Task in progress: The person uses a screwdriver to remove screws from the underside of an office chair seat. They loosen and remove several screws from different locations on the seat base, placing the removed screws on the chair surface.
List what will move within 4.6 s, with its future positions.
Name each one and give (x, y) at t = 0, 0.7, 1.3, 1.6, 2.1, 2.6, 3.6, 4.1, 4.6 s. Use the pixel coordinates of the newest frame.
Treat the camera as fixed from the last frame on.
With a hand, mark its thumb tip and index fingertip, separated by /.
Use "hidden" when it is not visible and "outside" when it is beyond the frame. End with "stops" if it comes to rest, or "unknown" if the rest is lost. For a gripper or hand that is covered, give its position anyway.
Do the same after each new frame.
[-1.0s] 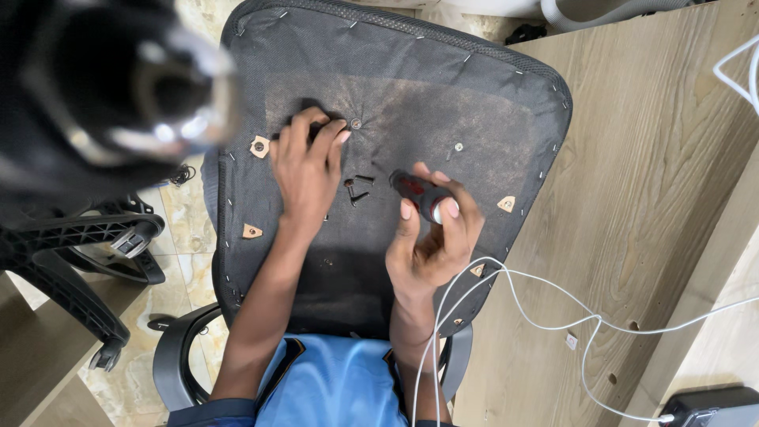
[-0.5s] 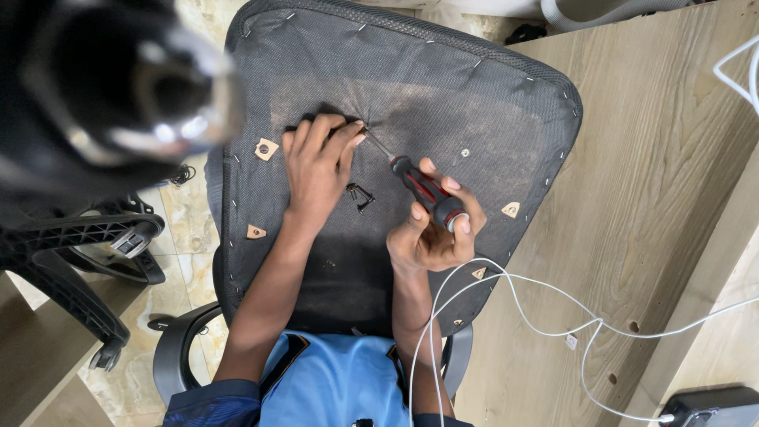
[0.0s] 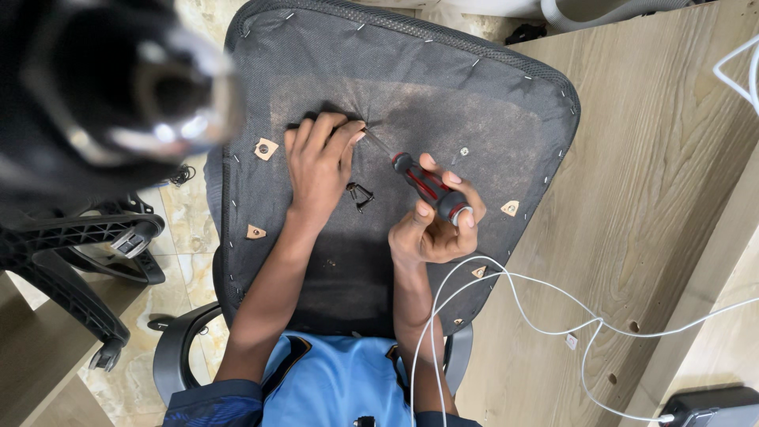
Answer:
red and black screwdriver: (419, 179) (410, 182) (407, 184) (403, 181) (368, 190) (393, 179) (394, 179) (389, 181) (397, 174)
left hand: (361, 134)/(359, 122) (360, 135)/(360, 123) (362, 135)/(362, 122) (361, 135)/(362, 124) (362, 136)/(366, 122) (367, 141)/(376, 124) (369, 139)/(378, 119) (365, 136)/(372, 112) (367, 140)/(373, 123)
right hand: (423, 205)/(467, 208) (409, 205)/(448, 209) (406, 209)/(443, 219) (398, 206)/(435, 212) (356, 203)/(375, 205) (381, 185)/(413, 206) (373, 181)/(407, 203) (367, 180)/(399, 203) (382, 175)/(425, 195)

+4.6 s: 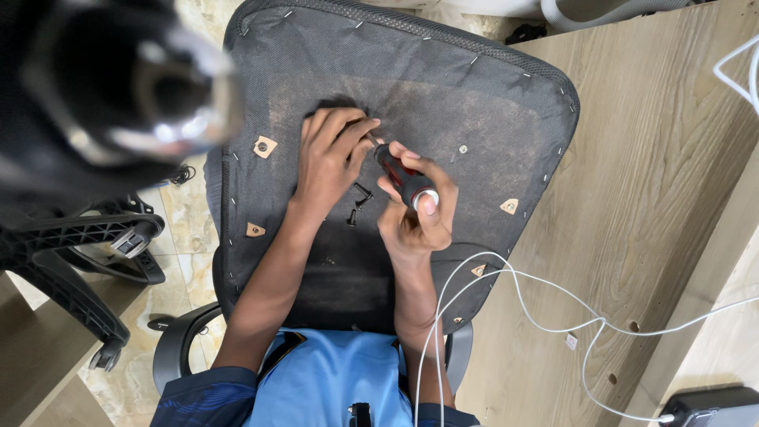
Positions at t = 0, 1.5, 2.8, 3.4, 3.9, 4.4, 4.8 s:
red and black screwdriver: (398, 172) (371, 183) (385, 165) (399, 196) (374, 154) (483, 160) (435, 150)
black office chair seat: (384, 167) (381, 166) (368, 164) (363, 163) (368, 162) (364, 162) (337, 168)
left hand: (368, 139)/(374, 122) (357, 137)/(367, 117) (338, 132)/(344, 113) (331, 142)/(335, 133) (294, 128)/(295, 122) (355, 146)/(354, 137) (295, 155)/(293, 147)
right hand: (383, 173)/(426, 192) (348, 177)/(371, 198) (361, 169)/(421, 188) (394, 217)/(462, 225) (404, 167)/(434, 152) (531, 178)/(543, 159) (486, 167)/(511, 152)

